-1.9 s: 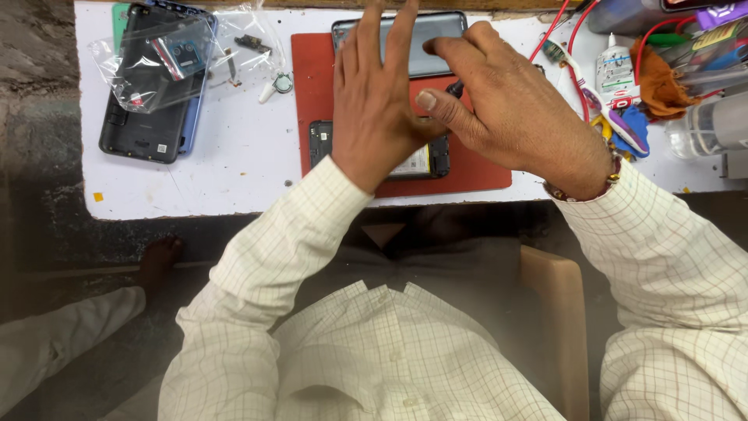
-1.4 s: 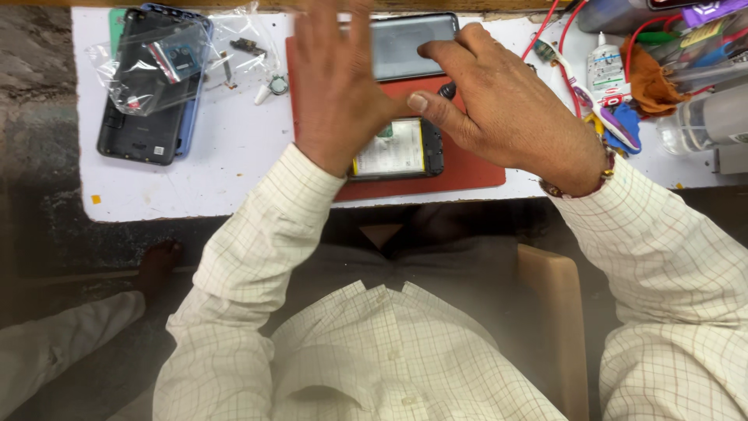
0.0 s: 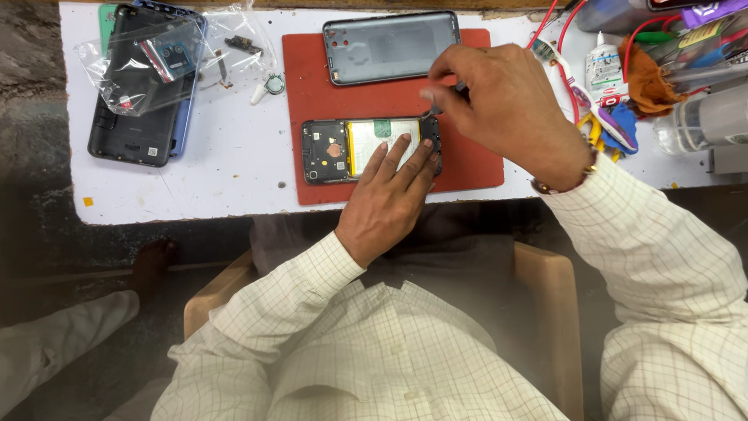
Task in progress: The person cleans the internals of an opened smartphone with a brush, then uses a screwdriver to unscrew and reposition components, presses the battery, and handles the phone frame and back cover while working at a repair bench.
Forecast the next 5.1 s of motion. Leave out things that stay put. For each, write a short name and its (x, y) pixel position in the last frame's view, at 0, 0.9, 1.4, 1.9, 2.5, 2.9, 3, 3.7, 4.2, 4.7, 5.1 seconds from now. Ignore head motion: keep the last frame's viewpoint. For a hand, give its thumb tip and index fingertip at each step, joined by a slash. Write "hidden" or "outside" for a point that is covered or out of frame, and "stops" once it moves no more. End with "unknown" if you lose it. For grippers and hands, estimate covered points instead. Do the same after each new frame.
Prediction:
blue-grey precision screwdriver: (444, 101) (711, 195) (606, 206) (579, 205) (573, 202) (535, 196) (518, 197) (503, 190) (503, 184) (498, 172) (518, 169)
left hand: (424, 184)/(434, 156) (411, 176)/(417, 150) (313, 52)/(320, 46) (332, 52)/(312, 52) (316, 53)/(301, 54) (392, 159)/(369, 150) (417, 168)/(392, 156) (437, 159)/(414, 152) (437, 158)/(412, 149) (435, 157)/(418, 147) (411, 189)/(431, 165)
right hand: (426, 98)/(432, 62) outside/(728, 225) (623, 196)/(639, 194) (595, 196)/(611, 197) (589, 196)/(601, 194) (543, 198)/(565, 182) (525, 199)/(547, 181) (498, 196)/(527, 177) (492, 189)/(522, 175) (504, 173)/(528, 155) (512, 173)/(541, 152)

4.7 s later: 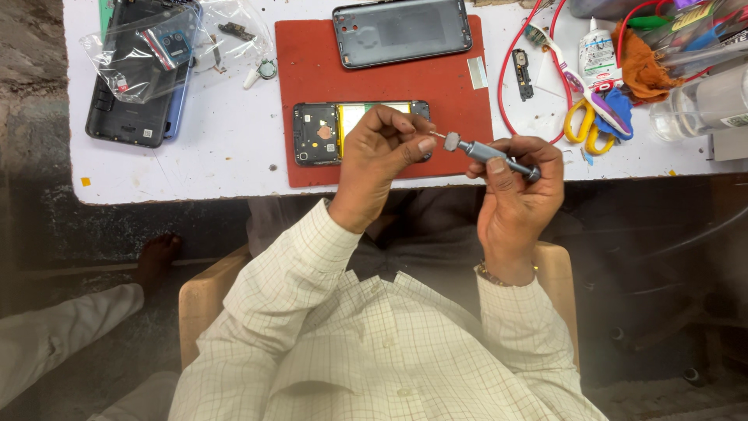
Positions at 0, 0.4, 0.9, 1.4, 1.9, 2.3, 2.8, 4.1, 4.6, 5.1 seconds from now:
opened smartphone with exposed battery: (354, 129) (354, 129) (354, 129) (354, 129) (373, 111) (374, 54) (374, 80) (364, 85) (367, 78) (370, 84)
blue-grey precision screwdriver: (486, 154) (503, 150) (489, 156) (520, 115) (508, 107) (511, 109) (519, 113) stops
left hand: (427, 143)/(410, 133) (404, 177)/(423, 152) (406, 182)/(419, 153) (402, 171)/(414, 127) (401, 147)/(388, 51) (414, 75)/outside (367, 43)/outside (338, 7)/(347, 13) (342, 19)/(358, 20) (337, 13)/(360, 16)
right hand: (495, 158)/(519, 141) (503, 158)/(531, 136) (483, 165)/(499, 135) (511, 122)/(529, 102) (498, 111)/(515, 100) (464, 88)/(475, 63) (415, 59)/(421, 32) (372, 84)/(370, 39) (381, 84)/(374, 42) (380, 91)/(378, 50)

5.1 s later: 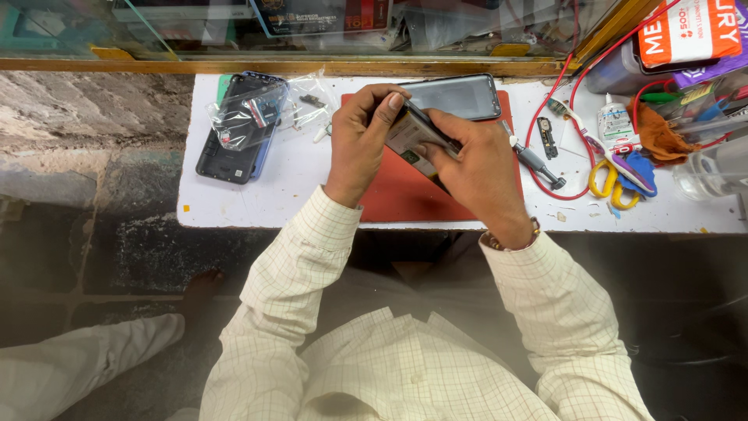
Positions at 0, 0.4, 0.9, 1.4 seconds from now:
left hand: (392, 89)/(409, 91) (399, 95)/(409, 90) (419, 110)/(390, 75) (438, 174)/(406, 108)
right hand: (423, 147)/(423, 116) (425, 150)/(424, 118) (430, 146)/(436, 123) (412, 181)/(425, 160)

